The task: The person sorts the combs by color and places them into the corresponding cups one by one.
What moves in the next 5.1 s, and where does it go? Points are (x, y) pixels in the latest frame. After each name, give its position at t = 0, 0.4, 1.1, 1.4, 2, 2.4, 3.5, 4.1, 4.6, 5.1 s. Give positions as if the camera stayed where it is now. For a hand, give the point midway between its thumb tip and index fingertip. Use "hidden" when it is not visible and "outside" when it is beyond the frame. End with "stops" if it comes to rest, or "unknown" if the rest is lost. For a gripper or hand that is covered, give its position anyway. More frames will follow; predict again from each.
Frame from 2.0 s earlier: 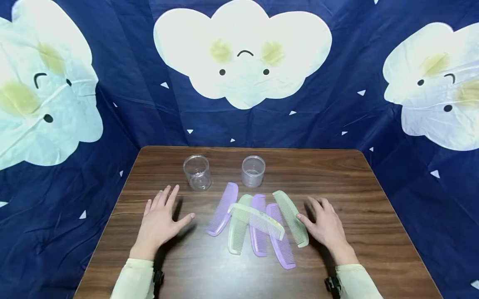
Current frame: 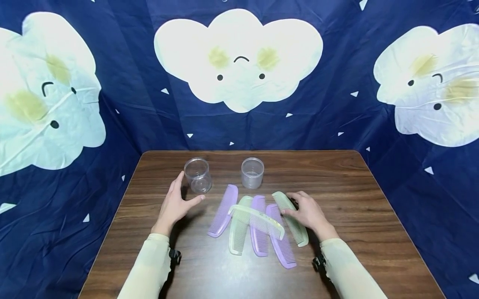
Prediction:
light green comb: (291, 220) (291, 220) (291, 220) (291, 220) (293, 220) (295, 220) (300, 222) (302, 221) (301, 218) (298, 211)
left hand: (186, 184) (186, 183) (187, 174) (188, 173) (191, 170) (193, 172) stops
right hand: (278, 203) (275, 201) (271, 199) (270, 199) (270, 199) (273, 199) (283, 196) (290, 194) (292, 190) (292, 186)

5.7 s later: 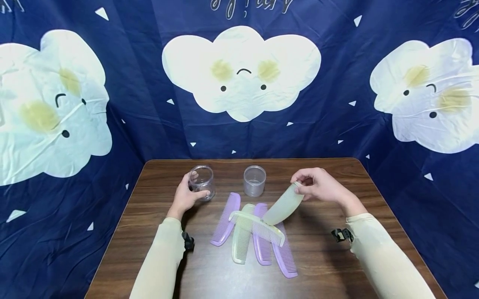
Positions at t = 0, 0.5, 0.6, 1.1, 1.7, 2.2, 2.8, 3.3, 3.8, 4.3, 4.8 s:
light green comb: (284, 205) (268, 189) (264, 188) (249, 179) (234, 168) (224, 165) (217, 164) (211, 166) (208, 172) (207, 176) (206, 177)
right hand: (288, 189) (275, 175) (272, 174) (259, 167) (242, 156) (232, 153) (219, 148) (211, 149) (205, 153) (201, 159) (204, 162)

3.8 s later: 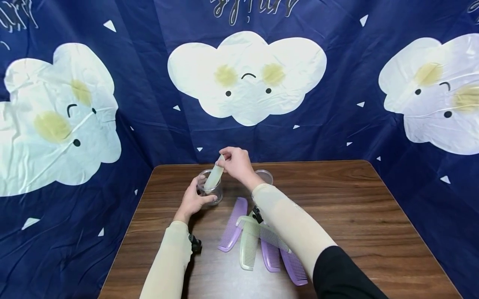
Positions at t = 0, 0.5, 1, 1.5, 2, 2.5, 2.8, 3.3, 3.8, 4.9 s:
right hand: (211, 157) (207, 163) (210, 166) (218, 170) (232, 185) (249, 193) (256, 201) (265, 215) (272, 226) (275, 238)

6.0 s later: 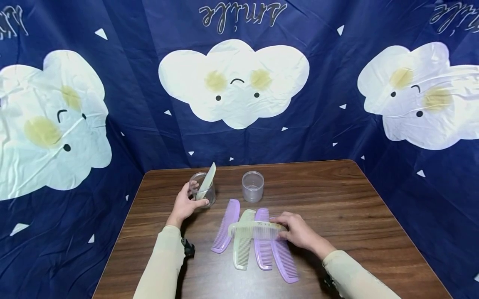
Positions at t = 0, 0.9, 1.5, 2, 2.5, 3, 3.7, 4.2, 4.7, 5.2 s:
light green comb with printed spine: (257, 230) (252, 219) (248, 197) (237, 186) (224, 177) (217, 173) (210, 174) (204, 178) (202, 182) (203, 183)
right hand: (267, 229) (263, 214) (258, 191) (248, 178) (235, 169) (224, 165) (213, 162) (204, 162) (199, 165) (199, 166)

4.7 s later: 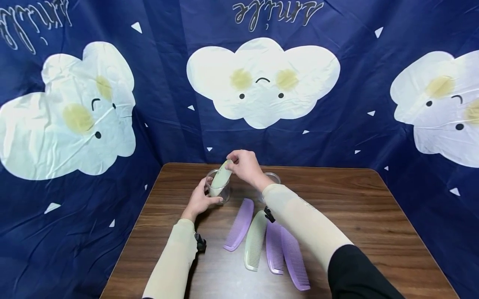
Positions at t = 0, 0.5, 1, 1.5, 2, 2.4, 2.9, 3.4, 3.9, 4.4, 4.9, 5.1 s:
right hand: (219, 162) (218, 163) (225, 164) (237, 174) (246, 191) (249, 199) (252, 208) (254, 211) (253, 218) stops

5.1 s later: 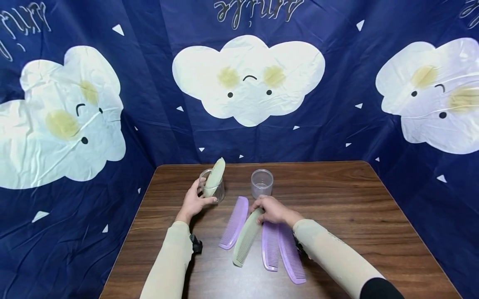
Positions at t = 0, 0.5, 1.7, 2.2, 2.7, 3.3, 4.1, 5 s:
light green comb: (247, 237) (247, 231) (245, 220) (239, 205) (230, 182) (226, 166) (218, 170) (212, 178)
right hand: (248, 218) (250, 212) (248, 202) (244, 189) (240, 169) (232, 157) (221, 157) (211, 160)

